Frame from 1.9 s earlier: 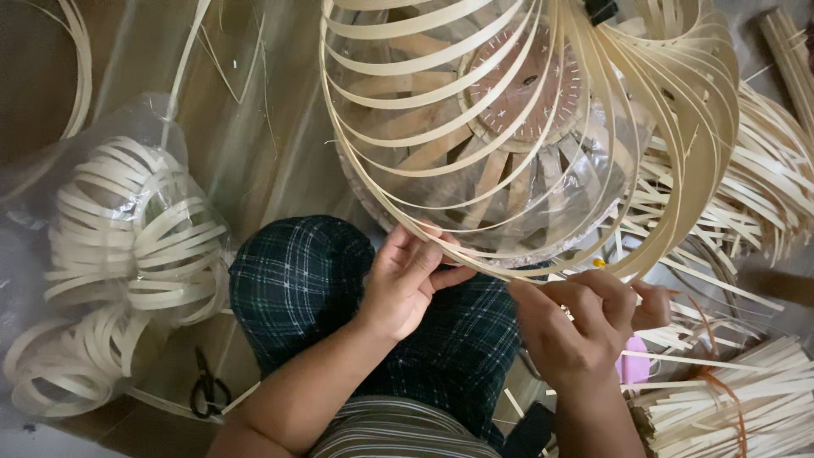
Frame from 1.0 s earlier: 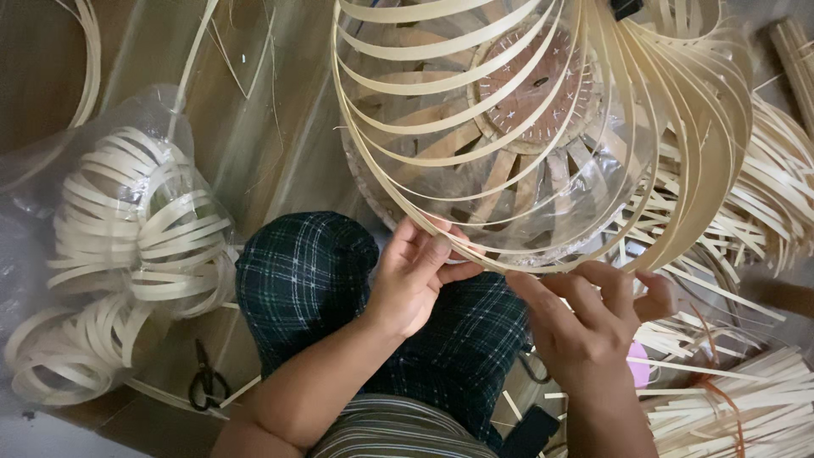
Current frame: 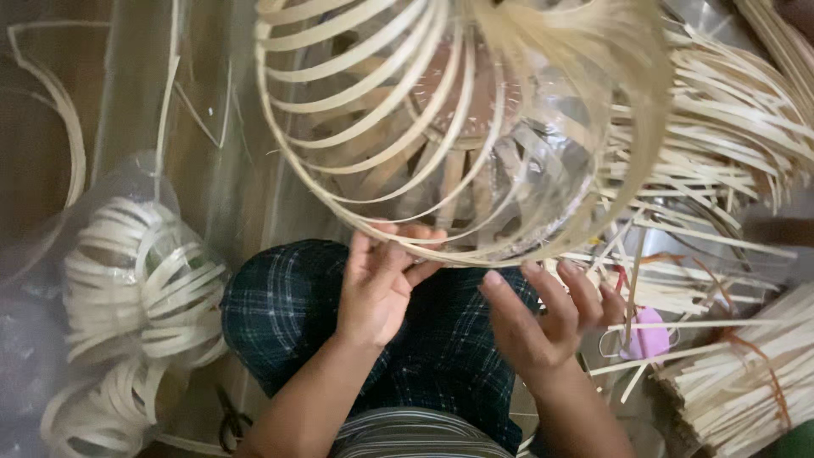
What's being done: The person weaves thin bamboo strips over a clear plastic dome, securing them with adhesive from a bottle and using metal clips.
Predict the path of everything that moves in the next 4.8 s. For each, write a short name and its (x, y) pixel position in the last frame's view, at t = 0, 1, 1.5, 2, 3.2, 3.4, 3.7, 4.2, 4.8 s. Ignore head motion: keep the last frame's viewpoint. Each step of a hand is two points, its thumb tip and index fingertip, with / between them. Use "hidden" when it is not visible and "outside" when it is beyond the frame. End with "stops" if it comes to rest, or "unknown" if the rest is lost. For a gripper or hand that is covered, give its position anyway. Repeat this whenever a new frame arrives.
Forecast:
spiral bamboo strip lampshade: (464, 83) (498, 85) (506, 86) (511, 93) (476, 94) (471, 94) (481, 90) (482, 89) (486, 82)
left hand: (397, 250)/(395, 231) (448, 258)/(438, 240) (447, 258)/(438, 239) (442, 258)/(434, 239) (402, 250)/(402, 222) (401, 258)/(401, 225) (398, 258)/(402, 223) (394, 245)/(408, 227) (382, 235)/(410, 235)
right hand: (483, 278)/(478, 276) (500, 251)/(506, 232) (497, 250)/(506, 235) (507, 249)/(508, 231) (493, 257)/(492, 236) (495, 274)/(497, 261) (462, 277)/(471, 256) (462, 264)/(471, 248) (459, 258)/(465, 249)

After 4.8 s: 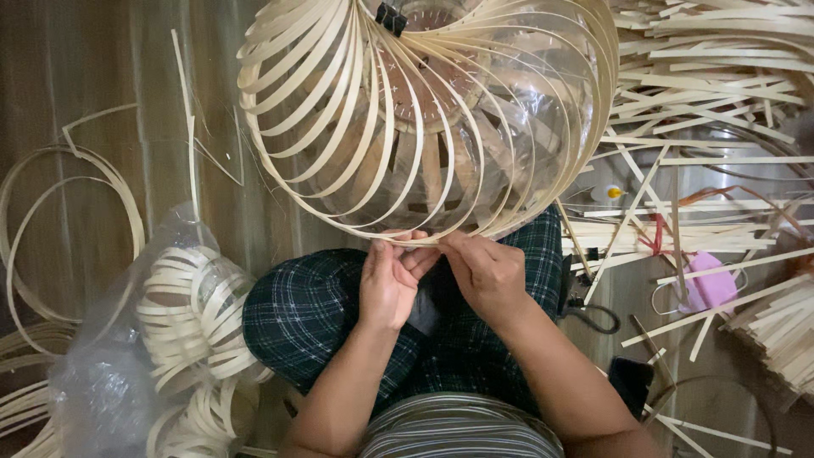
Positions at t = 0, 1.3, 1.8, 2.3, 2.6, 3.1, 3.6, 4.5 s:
spiral bamboo strip lampshade: (427, 76) (447, 76) (426, 73) (425, 79) (429, 75) (438, 76) (447, 75) (462, 78)
glue bottle with yellow nozzle: (610, 195) (605, 203) (607, 254) (519, 274) (514, 264) stops
left hand: (378, 240)/(406, 234) (372, 233)/(391, 225) (395, 234)/(409, 221) (458, 248)/(454, 230) (458, 248)/(456, 231) (453, 243)/(452, 230) (446, 245)/(444, 234) (448, 247)/(445, 233)
right hand: (444, 244)/(445, 234) (593, 190)/(621, 183) (579, 255)/(597, 236) (499, 258)/(509, 240) (496, 244)/(506, 234) (492, 242)/(504, 228) (486, 244)/(506, 228) (495, 240)/(510, 232)

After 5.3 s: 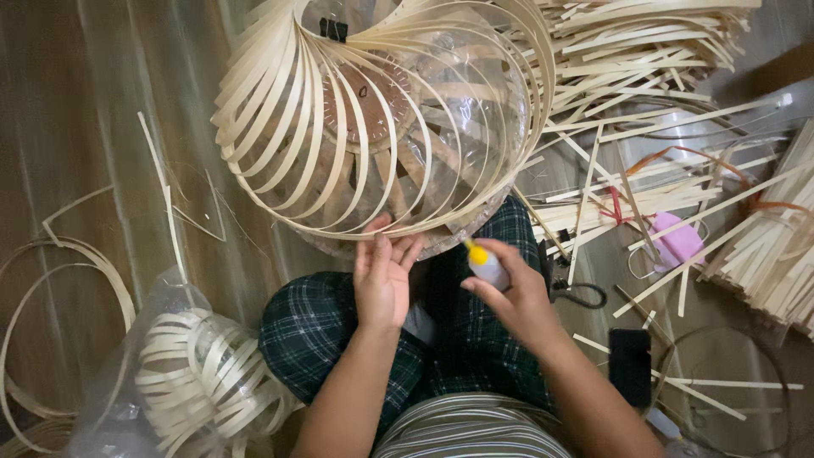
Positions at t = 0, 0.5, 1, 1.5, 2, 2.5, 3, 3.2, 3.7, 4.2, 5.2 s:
spiral bamboo strip lampshade: (385, 87) (379, 105) (378, 91) (378, 83) (373, 86) (374, 82) (363, 95) (367, 76) (328, 69) (307, 80) (322, 80)
glue bottle with yellow nozzle: (488, 268) (479, 268) (486, 269) (476, 259) (475, 253) (504, 245) (558, 185) (551, 190) (542, 171) stops
left hand: (381, 238)/(389, 221) (387, 254)/(392, 238) (377, 244)/(388, 230) (371, 235)/(376, 224) (370, 233)/(377, 224) (370, 234)/(375, 224) (332, 239)/(340, 226) (311, 224)/(322, 211) (318, 211)/(317, 196) (329, 217)/(328, 207) (339, 218)/(337, 206)
right hand: (468, 285)/(481, 241) (466, 285)/(475, 246) (471, 285)/(483, 246) (457, 271)/(474, 233) (452, 263)/(467, 228) (496, 254)/(503, 224) (536, 185)/(552, 173) (538, 182)/(552, 166) (565, 157)/(573, 147) (385, 197)/(374, 198) (397, 207)/(366, 205)

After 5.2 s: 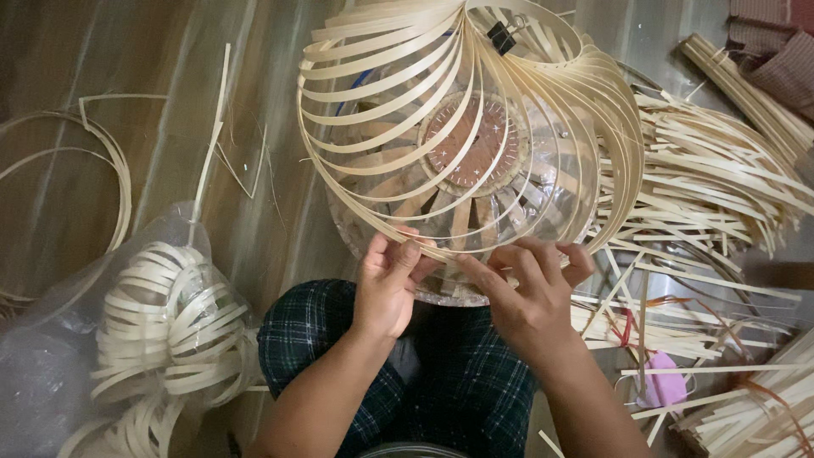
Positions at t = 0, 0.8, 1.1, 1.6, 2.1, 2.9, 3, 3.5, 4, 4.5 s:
spiral bamboo strip lampshade: (471, 121) (504, 131) (482, 147) (490, 154) (480, 152) (482, 153) (479, 154) (488, 152) (484, 118) (471, 139)
left hand: (412, 244)/(412, 232) (413, 246)/(413, 232) (395, 268)/(404, 251) (401, 280)/(411, 264) (396, 280)/(410, 271) (396, 277)/(409, 264) (398, 278)/(409, 264) (398, 287)/(402, 261) (388, 269)/(388, 236) (379, 272)/(381, 247)
right hand: (482, 268)/(461, 254) (512, 270)/(520, 266) (600, 270)/(612, 253) (524, 212)/(527, 193) (507, 184)/(504, 173) (549, 187)/(556, 170) (559, 177)/(570, 156) (475, 141)/(487, 142) (502, 92)/(511, 108) (501, 142)/(515, 150)

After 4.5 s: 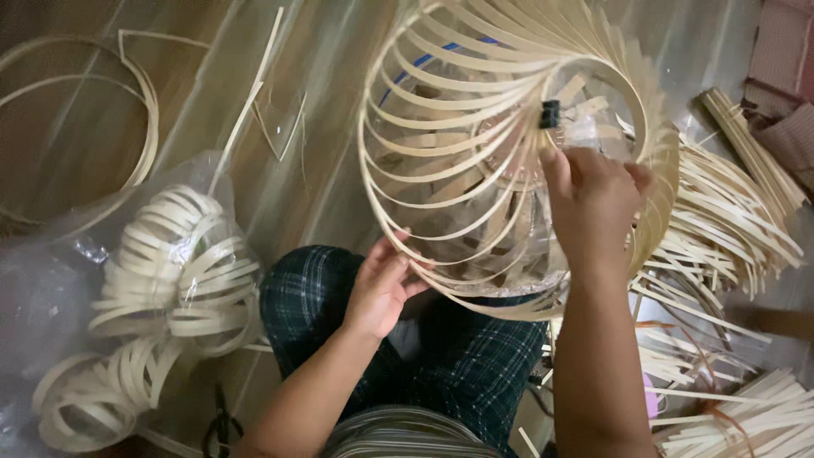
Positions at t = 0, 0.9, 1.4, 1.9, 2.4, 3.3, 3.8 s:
spiral bamboo strip lampshade: (519, 146) (518, 167) (525, 166) (531, 170) (528, 176) (530, 178) (523, 170)
glue bottle with yellow nozzle: (584, 299) (584, 299) (584, 299) (584, 299) (584, 299) (606, 333) (592, 338)
left hand: (402, 256)/(406, 233) (405, 251)/(408, 231) (417, 252)/(420, 236) (435, 246)/(434, 230) (415, 243)/(417, 231) (415, 248)/(413, 228) (444, 248)/(437, 229)
right hand: (549, 153)/(558, 164) (561, 193)/(570, 199) (579, 190)/(581, 184) (684, 332)/(677, 333) (567, 346)/(594, 352) (587, 319)/(605, 319) (582, 346)/(598, 328)

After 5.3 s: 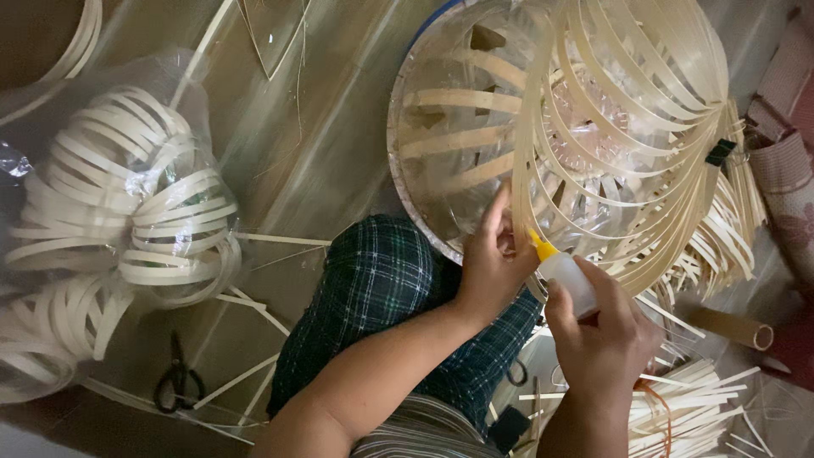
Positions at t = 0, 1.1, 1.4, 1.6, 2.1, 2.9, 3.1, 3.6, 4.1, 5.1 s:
spiral bamboo strip lampshade: (623, 140) (607, 175) (619, 185) (616, 185) (603, 170) (596, 177) (601, 177) (600, 175) (600, 172) (635, 137)
glue bottle with yellow nozzle: (566, 280) (635, 328) hidden hidden hidden hidden hidden hidden hidden hidden
left hand: (540, 243)/(509, 183) (468, 228)/(445, 189) (469, 234)/(447, 195) (466, 237)/(445, 194) (458, 229)/(418, 186) (472, 232)/(429, 187) (473, 237)/(432, 187) (472, 232)/(452, 188) (473, 235)/(447, 187) (473, 233)/(437, 188)
right hand: (557, 282)/(583, 256) (614, 310)/(633, 315) (594, 293)/(605, 298) (592, 293)/(595, 295) (556, 328)/(575, 325) (538, 309)/(551, 303) (539, 312)/(557, 302) (542, 312)/(560, 301) (649, 314)/(665, 312) (702, 179)/(699, 171)

